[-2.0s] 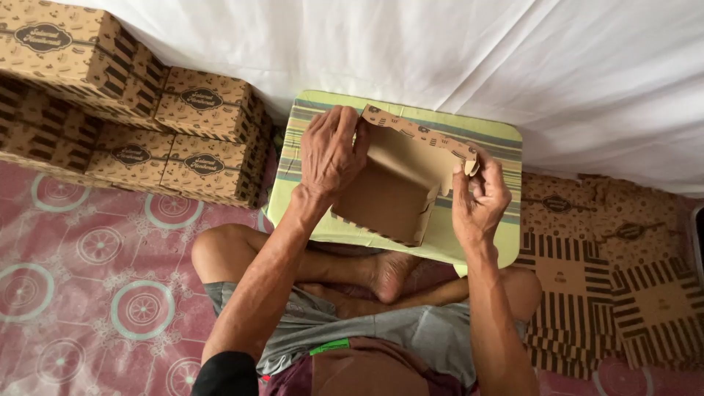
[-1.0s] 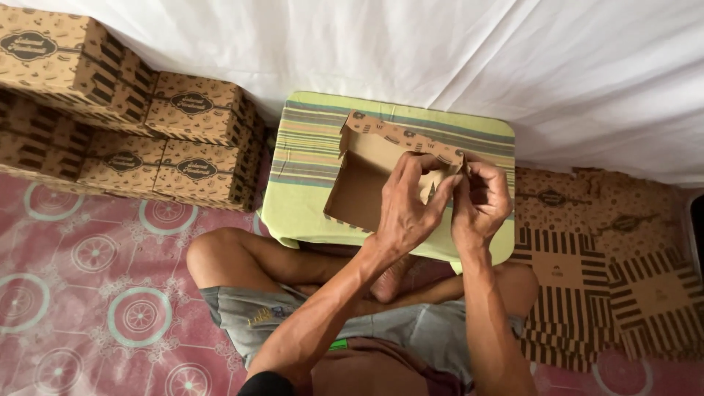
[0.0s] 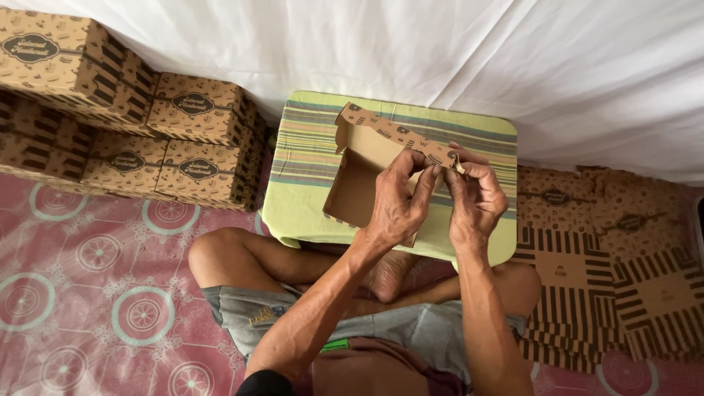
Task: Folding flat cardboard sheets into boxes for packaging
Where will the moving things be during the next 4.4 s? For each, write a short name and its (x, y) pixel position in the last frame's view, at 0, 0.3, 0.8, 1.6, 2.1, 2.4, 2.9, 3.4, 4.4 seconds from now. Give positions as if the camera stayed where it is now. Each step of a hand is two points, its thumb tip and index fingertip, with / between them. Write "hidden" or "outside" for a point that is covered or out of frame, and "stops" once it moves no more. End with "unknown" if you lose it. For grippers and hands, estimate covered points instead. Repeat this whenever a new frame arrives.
left hand: (437, 167)/(436, 169) (438, 170)/(436, 172) (437, 174)/(435, 175) (438, 174)/(433, 174) (443, 175)/(437, 179) (439, 173)/(434, 168) (453, 182)/(447, 182) (457, 176)/(450, 184) (451, 178)/(451, 179)
right hand: (449, 170)/(455, 170) (453, 170)/(456, 169) (452, 171)/(455, 169) (452, 180)/(454, 173) (450, 200)/(456, 179) (442, 200)/(447, 175) (483, 193)/(469, 175) (469, 187)/(466, 168) (460, 182)/(465, 159)

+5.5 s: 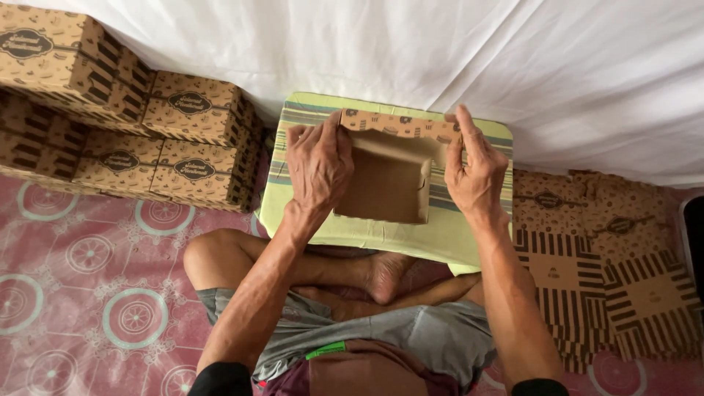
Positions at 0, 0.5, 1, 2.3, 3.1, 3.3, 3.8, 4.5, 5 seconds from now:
printed brown cardboard box: (389, 167) (389, 184) stops
left hand: (341, 127)/(345, 116) (341, 160)/(359, 139) (334, 200)/(352, 183) (339, 215)/(351, 183) (354, 213)/(369, 201) (336, 211)/(351, 199) (384, 227)/(401, 216) (341, 211)/(344, 204) (348, 184)/(337, 208)
right hand: (458, 134)/(457, 105) (448, 179)/(436, 159) (436, 219)/(428, 199) (417, 223)/(418, 208) (416, 219)/(406, 209) (429, 222)/(419, 213) (399, 218)/(395, 217) (435, 223)/(431, 223) (430, 194)/(434, 219)

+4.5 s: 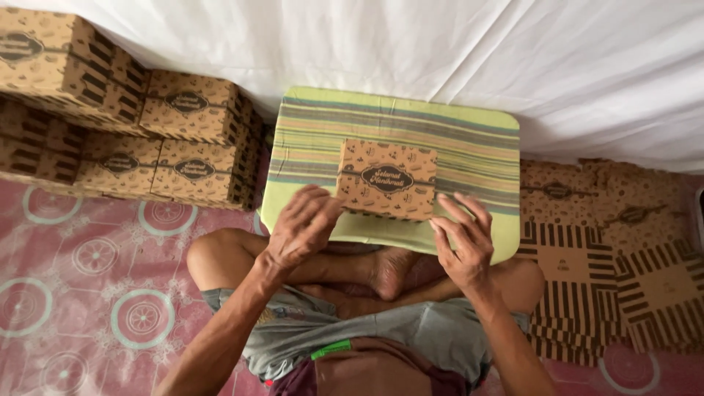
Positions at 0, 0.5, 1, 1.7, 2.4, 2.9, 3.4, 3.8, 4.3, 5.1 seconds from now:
left hand: (339, 210)/(342, 203) (346, 182)/(336, 206) (348, 162)/(339, 190) (347, 147)/(340, 160) (398, 144)/(385, 150) (369, 135)/(365, 148) (375, 208)/(345, 154) (368, 213)/(367, 176) (358, 222)/(361, 182) (338, 210)/(337, 212)
right hand: (436, 219)/(433, 219) (431, 189)/(436, 215) (431, 170)/(437, 195) (440, 149)/(444, 169) (405, 147)/(409, 158) (424, 145)/(419, 156) (385, 211)/(404, 177) (395, 217)/(398, 191) (407, 220)/(410, 194) (424, 225)/(424, 222)

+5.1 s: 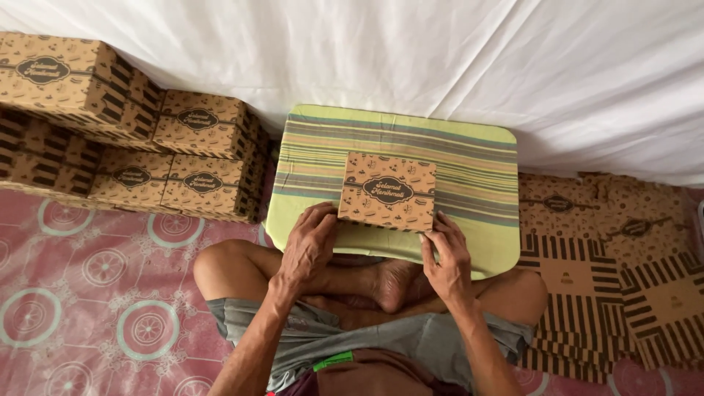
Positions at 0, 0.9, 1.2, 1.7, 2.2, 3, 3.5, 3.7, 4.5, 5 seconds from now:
printed brown cardboard box: (387, 191) (302, 210) (275, 216) (116, 198) (100, 181) (102, 171) (107, 165) (118, 165) stops
left hand: (338, 220)/(337, 222) (273, 237)/(253, 226) (258, 236)/(233, 234) (93, 220)/(83, 232) (128, 203)/(90, 211) (135, 196)/(108, 173) (149, 196)/(104, 173) (175, 198)/(136, 190) (335, 192)/(327, 177) (334, 193)/(326, 177)
right hand: (422, 235)/(422, 232) (340, 278)/(350, 245) (319, 290)/(321, 253) (387, 307)/(385, 282) (394, 304)/(391, 283) (392, 305)/(388, 290) (441, 292)/(441, 275) (551, 301)/(550, 295) (576, 313)/(594, 330) (608, 314)/(615, 318)

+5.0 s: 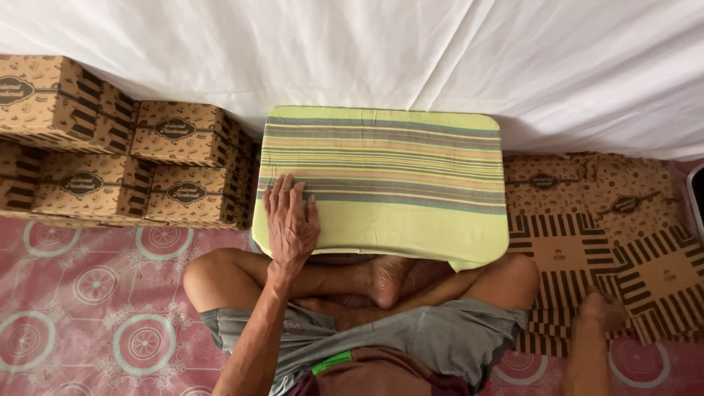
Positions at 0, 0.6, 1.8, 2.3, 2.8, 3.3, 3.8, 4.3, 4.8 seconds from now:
flat die-cut cardboard sheet: (553, 231) (548, 224) (557, 216) (559, 223) (570, 207) (595, 172) (388, 199) (382, 211) (388, 210)
left hand: (312, 199)/(302, 184) (311, 200)/(302, 186) (308, 200)/(299, 187) (308, 201)/(299, 187) (305, 199)/(298, 187) (308, 198)/(300, 187) (260, 197)/(275, 184) (250, 229)/(249, 216) (374, 302)/(379, 299)
right hand: (599, 295)/(607, 299) (602, 299)/(597, 294) (607, 277)/(617, 280) (634, 280)/(647, 286) unknown

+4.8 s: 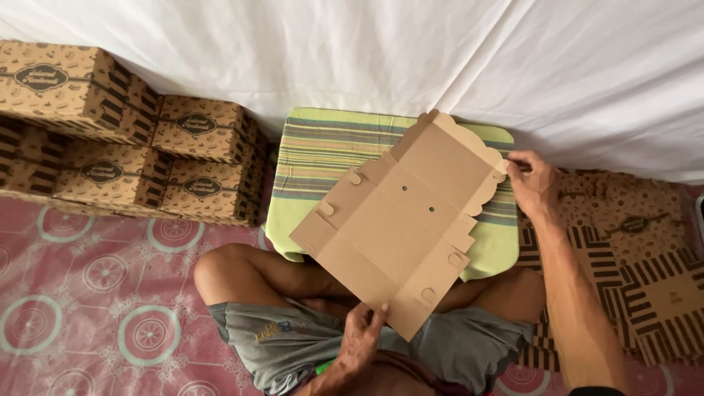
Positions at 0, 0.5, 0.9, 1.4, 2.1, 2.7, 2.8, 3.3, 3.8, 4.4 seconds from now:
flat die-cut cardboard sheet: (404, 217) (388, 206) (372, 189) (373, 187) (380, 183) (383, 185) (384, 184) (383, 180) stops
left hand: (383, 307)/(387, 305) (306, 245)/(290, 226) (292, 212)/(276, 192) (330, 241)/(332, 236) (354, 202)/(354, 184) (356, 196)/(348, 160) (369, 199)/(362, 162) (369, 198)/(369, 166) (357, 196)/(368, 171) (377, 260)/(401, 231)
right hand: (508, 168)/(509, 158) (501, 237)/(506, 214) (448, 268)/(452, 253) (442, 257)/(437, 249) (427, 248)/(419, 241) (389, 254)/(399, 236) (391, 247)/(399, 235) (393, 227)/(394, 220) (366, 261)/(383, 226) (414, 259)/(421, 229)

